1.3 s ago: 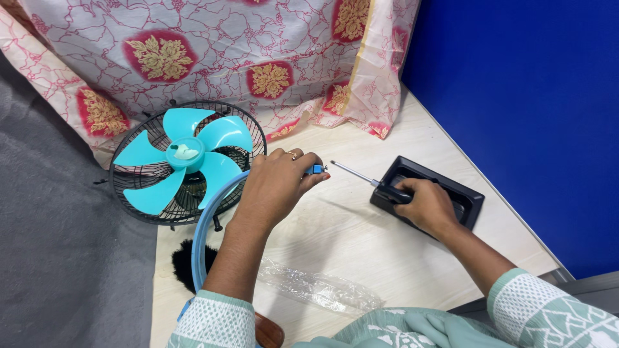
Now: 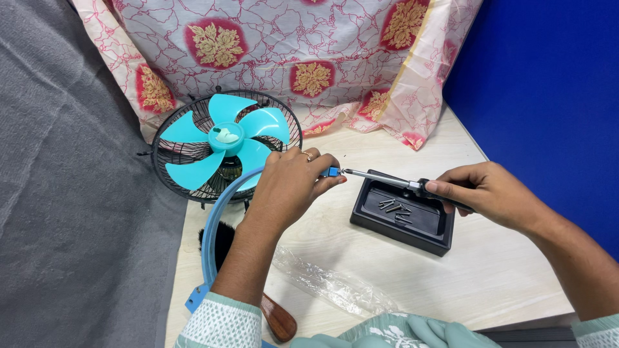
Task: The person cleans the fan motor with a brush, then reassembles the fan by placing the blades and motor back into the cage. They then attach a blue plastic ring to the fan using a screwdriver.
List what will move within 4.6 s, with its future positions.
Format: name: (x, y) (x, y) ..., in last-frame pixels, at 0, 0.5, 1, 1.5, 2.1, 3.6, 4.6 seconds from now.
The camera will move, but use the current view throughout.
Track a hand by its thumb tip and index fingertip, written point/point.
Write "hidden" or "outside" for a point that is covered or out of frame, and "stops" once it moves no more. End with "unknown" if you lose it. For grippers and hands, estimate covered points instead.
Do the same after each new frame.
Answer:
black-handled screwdriver: (411, 186) (417, 179) (421, 177) (418, 184) (421, 176) (459, 218) (449, 191)
blue plastic ring: (213, 217) (212, 218) (212, 217) (212, 217) (211, 218) (260, 205) (260, 206)
small metal screw: (341, 171) (341, 174) (339, 172) (339, 176) (338, 175) (393, 197) hidden
left hand: (346, 184)/(332, 173) (345, 185)/(331, 173) (342, 184)/(329, 175) (342, 185)/(331, 175) (341, 185)/(329, 175) (393, 205)/(384, 193) (395, 205)/(386, 193)
right hand: (427, 185)/(430, 200) (429, 186)/(439, 184) (459, 197)/(436, 173) (458, 206)/(443, 181) (453, 202)/(436, 170) (477, 230)/(480, 221) (436, 216)/(439, 224)

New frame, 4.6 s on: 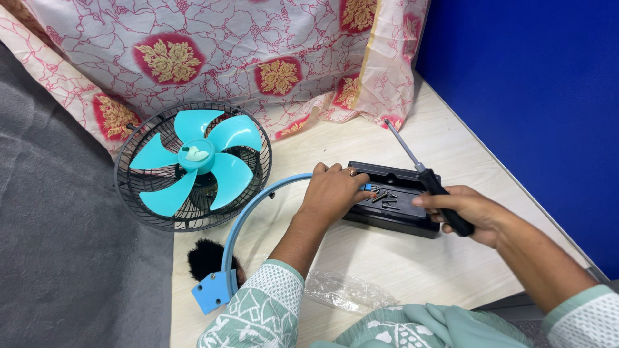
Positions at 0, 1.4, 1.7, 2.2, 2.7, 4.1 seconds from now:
black-handled screwdriver: (426, 174) (396, 169) (379, 160) (387, 158) stops
left hand: (374, 197)/(364, 186) (365, 196)/(358, 184) (359, 198)/(358, 181) (343, 191)/(349, 181) (352, 198)/(353, 185) (363, 195)/(366, 197)
right hand: (416, 201)/(421, 208) (381, 197)/(387, 190) (367, 196)/(372, 182) (373, 194)/(383, 183) (380, 193)/(385, 185) (378, 196)/(379, 184)

